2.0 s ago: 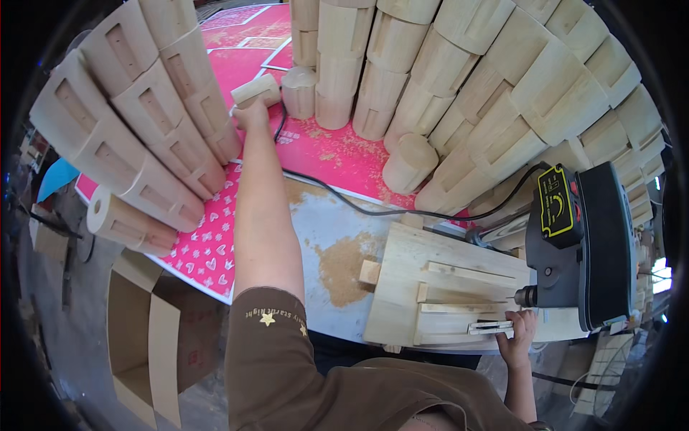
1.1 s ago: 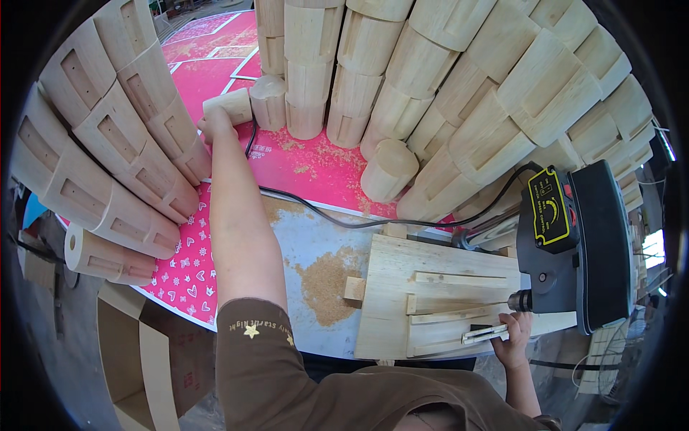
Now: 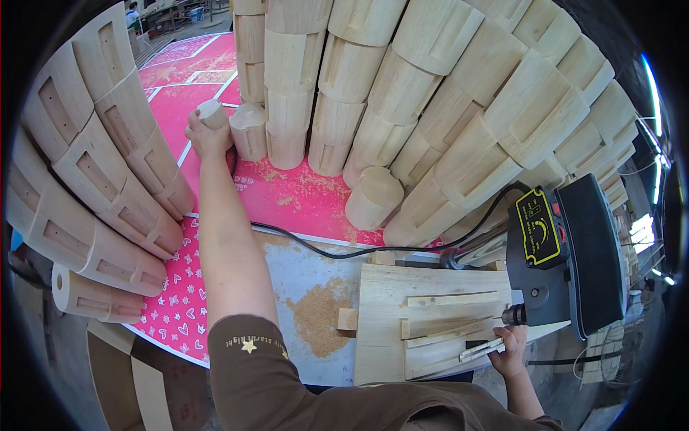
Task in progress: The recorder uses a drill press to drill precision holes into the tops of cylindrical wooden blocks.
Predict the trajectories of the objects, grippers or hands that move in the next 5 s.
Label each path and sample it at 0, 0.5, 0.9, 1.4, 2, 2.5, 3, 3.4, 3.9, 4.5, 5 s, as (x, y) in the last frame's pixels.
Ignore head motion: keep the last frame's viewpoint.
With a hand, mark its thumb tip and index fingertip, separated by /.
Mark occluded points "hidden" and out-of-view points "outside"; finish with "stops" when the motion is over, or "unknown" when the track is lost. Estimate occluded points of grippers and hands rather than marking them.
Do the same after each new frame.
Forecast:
slotted cylindrical wooden block: (214, 122) (198, 124) (388, 309) (428, 357) (470, 349) (465, 323) (445, 309) (443, 310) (445, 308) (463, 307) (463, 307)
wooden drilling jig with guide arm: (483, 353) (479, 348) (462, 348) (474, 337) (483, 336) (497, 321) (488, 313) (487, 311) (487, 311) (502, 310) (495, 309)
left hand: (230, 119)/(192, 109) (224, 124)/(168, 120) (383, 337)/(383, 267) (417, 379)/(439, 332) (468, 353)/(484, 318) (443, 357)/(439, 326) (418, 335)/(416, 314) (418, 334)/(421, 312) (419, 335)/(422, 310) (438, 332)/(440, 309) (438, 332)/(439, 310)
right hand: (490, 344)/(496, 330) (488, 342)/(496, 328) (478, 342)/(487, 324) (484, 335)/(495, 318) (480, 339)/(491, 323) (488, 320)/(508, 296) (491, 318)/(505, 293) (608, 230)/(594, 223) (528, 323)/(529, 318) (600, 212)/(588, 212) (526, 322)/(525, 316)

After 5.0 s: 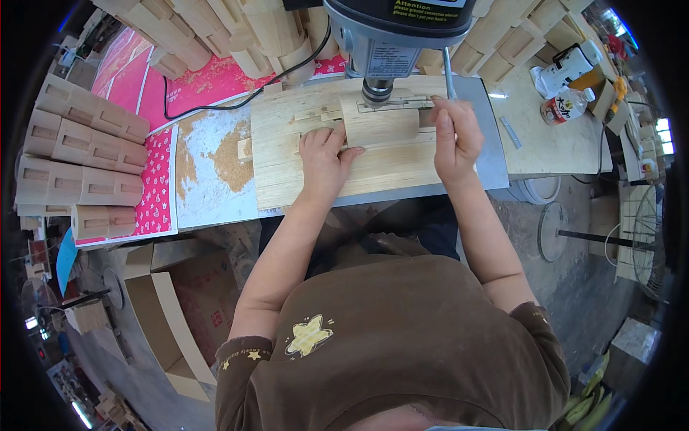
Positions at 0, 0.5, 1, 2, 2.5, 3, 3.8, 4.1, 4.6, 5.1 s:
slotted cylindrical wooden block: (380, 119) (380, 116) (349, 127) (370, 142) (355, 119) (353, 120) (352, 119) (368, 120) (379, 118) (378, 118)
wooden drilling jig with guide arm: (427, 116) (439, 116) (412, 125) (421, 142) (404, 115) (414, 116) (412, 118) (429, 116) (438, 117) (437, 117)
metal drill press feed lever: (448, 73) hidden hidden hidden hidden hidden (448, 72) (477, 5) (462, 61) (462, 63)
left hand: (360, 152)/(346, 125) (361, 151)/(346, 125) (333, 156)/(320, 139) (354, 176)/(332, 154) (335, 158)/(317, 129) (334, 158)/(318, 130) (332, 159)/(317, 134) (347, 155)/(334, 130) (354, 154)/(343, 127) (355, 153)/(343, 125)
right hand: (439, 108)/(434, 101) outside (427, 122)/(433, 103) (425, 145)/(427, 121) (407, 117)/(409, 87) outside (434, 110)/(434, 101) outside (483, 86)/(472, 78) (482, 92)/(473, 75)

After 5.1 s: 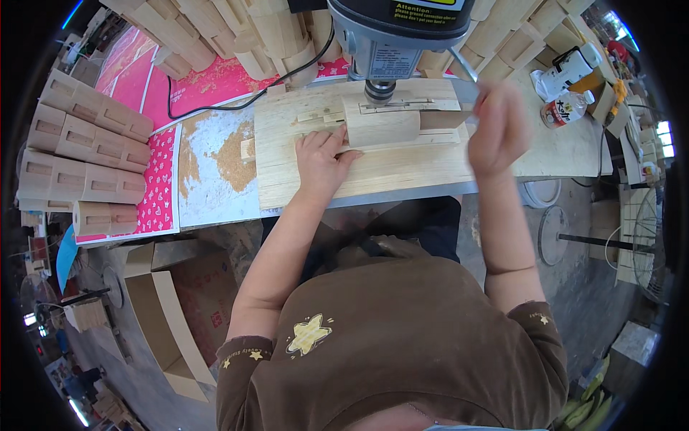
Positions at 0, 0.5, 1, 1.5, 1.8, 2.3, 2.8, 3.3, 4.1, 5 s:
slotted cylindrical wooden block: (381, 120) (377, 122) (290, 176) (230, 193) (295, 188) (373, 148) (355, 121) (354, 122) (355, 124) (383, 120)
wooden drilling jig with guide arm: (439, 120) (436, 119) (392, 151) (394, 163) (393, 161) (424, 145) (408, 118) (417, 119) (416, 120) (427, 118)
metal drill press feed lever: (464, 65) hidden hidden hidden hidden hidden hidden hidden (457, 70) (449, 73)
left hand: (357, 154)/(346, 127) (359, 152)/(344, 131) (279, 199)/(265, 179) (208, 179)/(211, 193) (267, 169)/(271, 187) (330, 152)/(330, 150) (340, 156)/(322, 128) (338, 158)/(320, 132) (338, 160)/(323, 133) (361, 153)/(348, 126)
right hand: (483, 93)/(475, 77) (448, 59)/(446, 46) (425, 145)/(423, 125) (430, 159)/(427, 141) (423, 154)/(421, 135) (435, 146)/(433, 125) (415, 115)/(414, 92) outside (458, 100)/(461, 109) (438, 107)/(435, 102)

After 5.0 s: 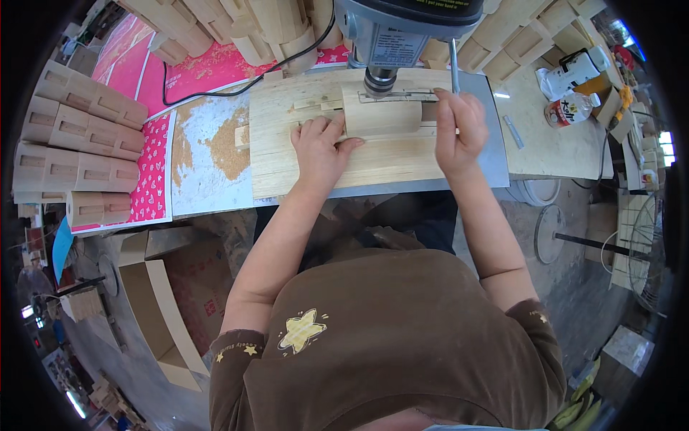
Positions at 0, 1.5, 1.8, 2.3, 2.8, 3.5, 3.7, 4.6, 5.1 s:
slotted cylindrical wooden block: (382, 111) (164, 182) (151, 196) (95, 211) (61, 209) stops
slotted cylindrical wooden block: (168, 52) (168, 52) (168, 52) (168, 52) (168, 52) (168, 52) (169, 49) (160, 112) (290, 176)
wooden drilling jig with guide arm: (428, 111) (408, 168) (399, 160) (400, 162) (403, 164) (406, 173) (411, 181) (399, 186) (391, 149)
left hand: (359, 143)/(346, 115) (171, 181)/(153, 168) (167, 188)/(132, 188) (119, 207)/(99, 215) (62, 202)/(54, 214) (166, 79)/(145, 81) (175, 59)/(158, 59) (156, 114)/(144, 105) (295, 161)/(292, 143)
right hand: (441, 100)/(438, 94) (439, 165)/(436, 145) (433, 159)/(429, 138) (435, 163)/(432, 143) (436, 166)/(434, 146) (435, 176)/(436, 150) (439, 181)/(439, 155) (435, 186)/(433, 161) (418, 149)/(417, 127)

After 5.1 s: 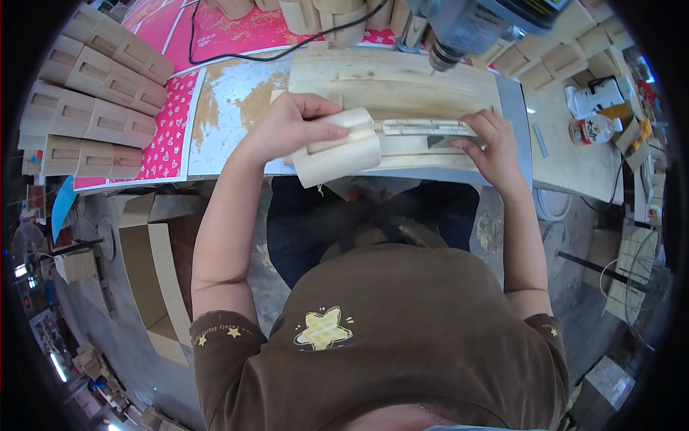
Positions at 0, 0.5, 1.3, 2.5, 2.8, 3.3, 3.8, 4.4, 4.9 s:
slotted cylindrical wooden block: (335, 148) (393, 143) (420, 95) (395, 96) (400, 97) (416, 99) (423, 100) (417, 97) (423, 96)
wooden drilling jig with guide arm: (435, 140) (447, 146) (467, 107) (457, 106) (462, 108) (475, 110) (480, 111) (475, 108) (474, 109)
metal drill press feed lever: hidden hidden hidden (536, 55) (518, 66) (522, 64) (527, 62) (532, 33) hidden
left hand: (342, 133)/(339, 116) (390, 88)/(388, 96) (404, 139)/(383, 96) (373, 130)/(366, 99) (376, 130)/(369, 99) (390, 129)/(383, 100) (397, 129)/(389, 100) (398, 128)/(388, 98) (402, 124)/(389, 98)
right hand: (460, 144)/(463, 123) (453, 147)/(457, 125) (466, 108)/(471, 85) (563, 61)/(555, 49) (508, 100)/(505, 85) outside (537, 88)/(526, 85) (565, 34)/(554, 35) (482, 87)/(487, 77)

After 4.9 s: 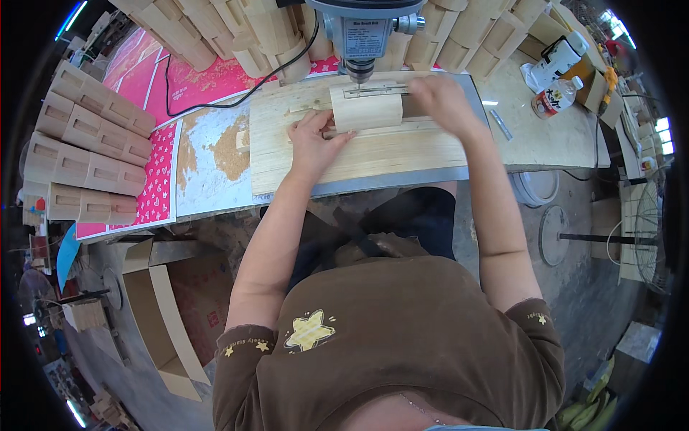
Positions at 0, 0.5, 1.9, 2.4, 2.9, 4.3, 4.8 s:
slotted cylindrical wooden block: (366, 107) (255, 155) (356, 106) (348, 109) (346, 113) (372, 107) (372, 106)
wooden drilling jig with guide arm: (413, 106) (395, 129) (402, 104) (406, 107) (405, 107) (414, 105) (427, 105)
metal drill press feed lever: hidden hidden hidden hidden (432, 41) (427, 56) hidden
left hand: (351, 138)/(336, 116) (238, 162)/(234, 162) (342, 147)/(320, 114) (333, 146)/(314, 118) (331, 148)/(313, 121) (353, 142)/(337, 115) (354, 141)/(338, 113)
right hand: (413, 82)/(417, 71) (412, 126)/(424, 111) (408, 110)/(401, 80) outside (446, 63)/(442, 65) (422, 90)/(417, 88) outside

